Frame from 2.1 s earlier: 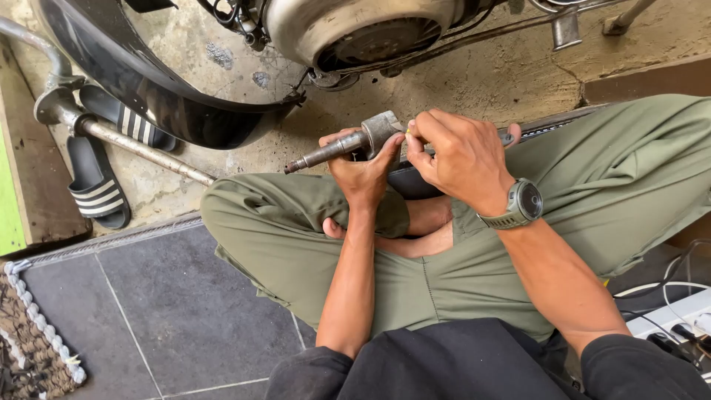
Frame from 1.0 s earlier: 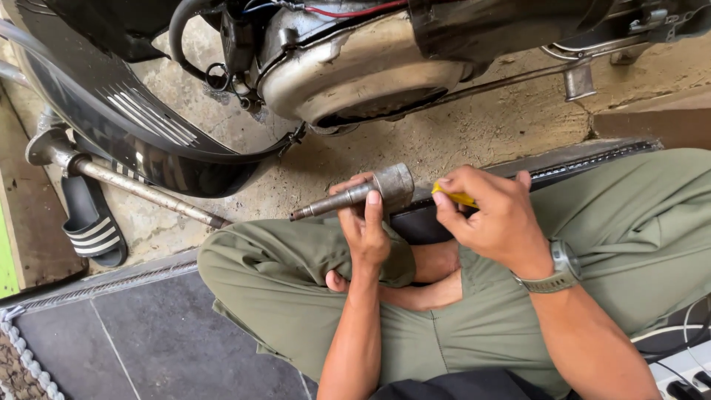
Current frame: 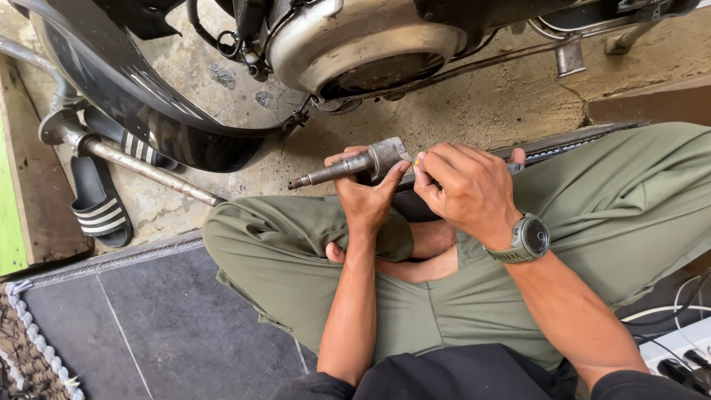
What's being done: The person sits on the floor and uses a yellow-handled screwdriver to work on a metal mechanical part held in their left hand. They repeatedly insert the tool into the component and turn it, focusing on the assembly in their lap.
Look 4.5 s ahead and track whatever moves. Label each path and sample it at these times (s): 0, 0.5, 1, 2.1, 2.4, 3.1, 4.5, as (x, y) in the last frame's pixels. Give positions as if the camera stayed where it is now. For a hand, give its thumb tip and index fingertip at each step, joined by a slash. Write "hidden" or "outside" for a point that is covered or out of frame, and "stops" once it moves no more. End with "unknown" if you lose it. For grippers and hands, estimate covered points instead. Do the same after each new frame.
yellow-handled tool: (461, 167) (460, 168) (460, 168) (455, 165) (455, 162) (448, 172) (441, 186)
left hand: (408, 164)/(364, 156) (411, 167)/(365, 159) (412, 168)/(364, 159) (392, 166)/(352, 161) (394, 168)/(355, 163) (390, 165)/(357, 162) (385, 161)/(355, 159)

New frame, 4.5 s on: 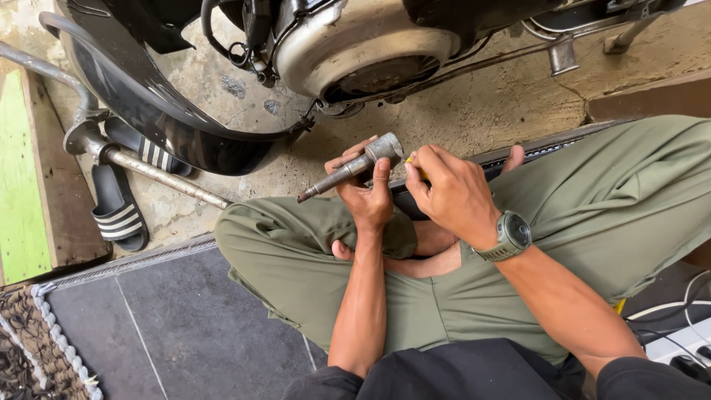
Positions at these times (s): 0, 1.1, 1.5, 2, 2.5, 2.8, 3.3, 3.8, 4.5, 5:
yellow-handled tool: (440, 181) (447, 172) (445, 177) (449, 173) (449, 177) (448, 176) (450, 173) (450, 177) (459, 143) (437, 160)
left hand: (385, 159)/(357, 158) (385, 163)/(358, 161) (382, 164)/(357, 162) (382, 164)/(357, 162) (381, 163)/(356, 161) (380, 164)/(355, 161) (384, 166)/(358, 162) (383, 163)/(358, 160) (374, 167)/(357, 159) (362, 158)/(352, 158)
right hand: (410, 166)/(419, 171) (414, 163)/(423, 169) (413, 167)/(422, 174) (414, 168)/(423, 174) (414, 173)/(422, 180) (416, 174)/(424, 181) (418, 172)/(424, 180) (418, 175)/(427, 184) (450, 132)/(455, 129) (420, 155)/(426, 143)

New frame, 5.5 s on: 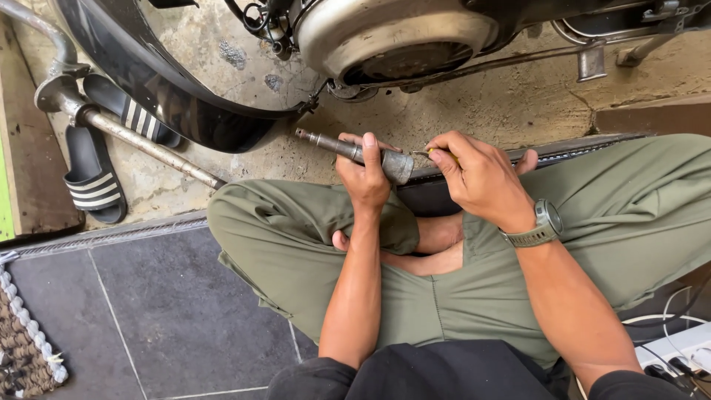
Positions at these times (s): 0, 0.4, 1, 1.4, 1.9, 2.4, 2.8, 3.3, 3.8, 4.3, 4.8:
yellow-handled tool: (454, 161) (469, 170) (471, 175) (472, 169) (471, 173) (464, 165) (459, 170) (459, 171) (462, 173) stops
right hand: (437, 146)/(434, 151) (421, 160)/(439, 168) (418, 163)/(438, 172) (424, 162)/(440, 166) (420, 163)/(435, 173) (427, 158)/(442, 162) (420, 171)/(435, 174) (418, 171)/(435, 174) (420, 166)/(439, 169) (420, 169)/(431, 174) (419, 165)/(433, 172)

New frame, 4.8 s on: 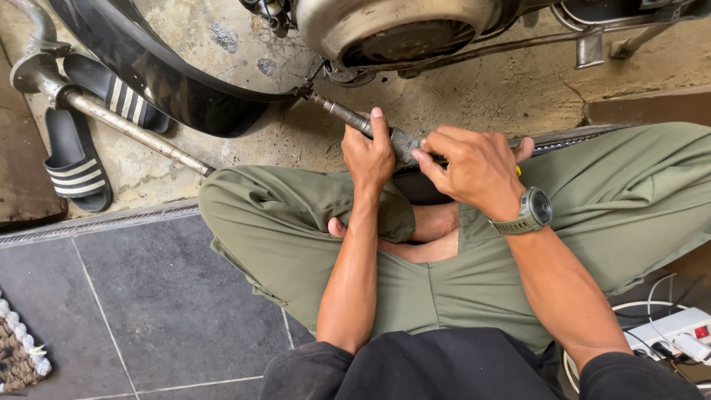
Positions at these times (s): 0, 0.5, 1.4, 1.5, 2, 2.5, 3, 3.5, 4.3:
metal link arm with axle shaft: (393, 141) (394, 143) (395, 141) (395, 140) (391, 135) (394, 125) (395, 128) stops
yellow-handled tool: (465, 162) (469, 159) (470, 158) (468, 158) (461, 138) (473, 141) (477, 141) stops
left hand: (375, 111)/(377, 125) (375, 112)/(376, 126) (378, 113)/(377, 124) (378, 113)/(377, 125) (374, 111)/(377, 126) (406, 129)/(377, 116) (422, 134)/(372, 117) stops
right hand: (420, 150)/(434, 158) (424, 143)/(438, 152) (423, 148)/(439, 154) (423, 149)/(438, 155) (440, 131)/(445, 133) (439, 133)/(450, 143) (439, 136)/(451, 147) stops

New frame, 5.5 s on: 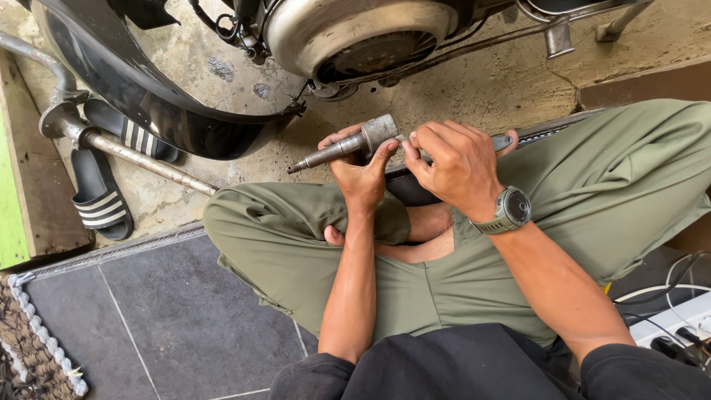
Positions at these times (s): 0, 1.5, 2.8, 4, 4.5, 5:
left hand: (396, 144)/(345, 138) (408, 151)/(357, 141) (405, 154)/(357, 142) stops

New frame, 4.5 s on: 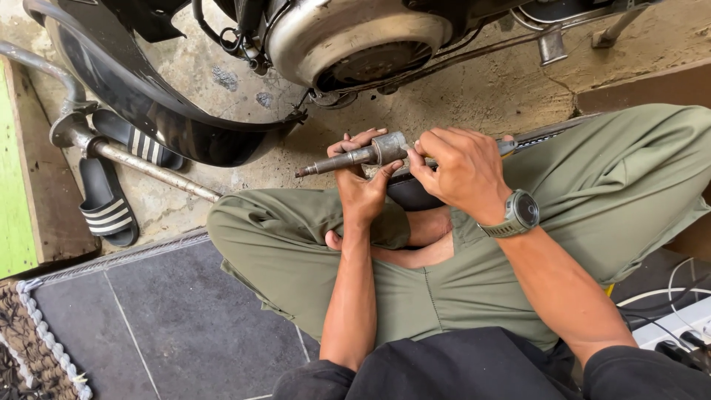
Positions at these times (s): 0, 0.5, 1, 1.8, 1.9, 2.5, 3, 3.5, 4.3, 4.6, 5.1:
metal link arm with axle shaft: (375, 151) (374, 151) (371, 153) (359, 150) (358, 146) (360, 139) (368, 138) (376, 157) (391, 154) stops
yellow-handled tool: (458, 151) (455, 152) (461, 132) (441, 134) (436, 135) (430, 138) (427, 126) (423, 142) (421, 133) (426, 134) (426, 138)
left hand: (404, 162)/(359, 150) (401, 161)/(357, 149) (399, 164)/(353, 149) (342, 146)/(338, 146) (343, 142)/(337, 143) (340, 144)/(335, 135) (330, 142)/(347, 125) (336, 141)/(361, 129) (352, 126)/(381, 125) (356, 125)/(383, 128) (353, 132)/(377, 122)
right hand: (416, 149)/(429, 162) (414, 148)/(425, 159) (438, 117)/(448, 124) (421, 128)/(429, 121) (420, 130)/(425, 120) (418, 133)/(420, 123) (422, 125)/(415, 119) (405, 140)/(407, 128) (397, 130)/(407, 125) (401, 130)/(413, 132) (405, 133)/(412, 129)

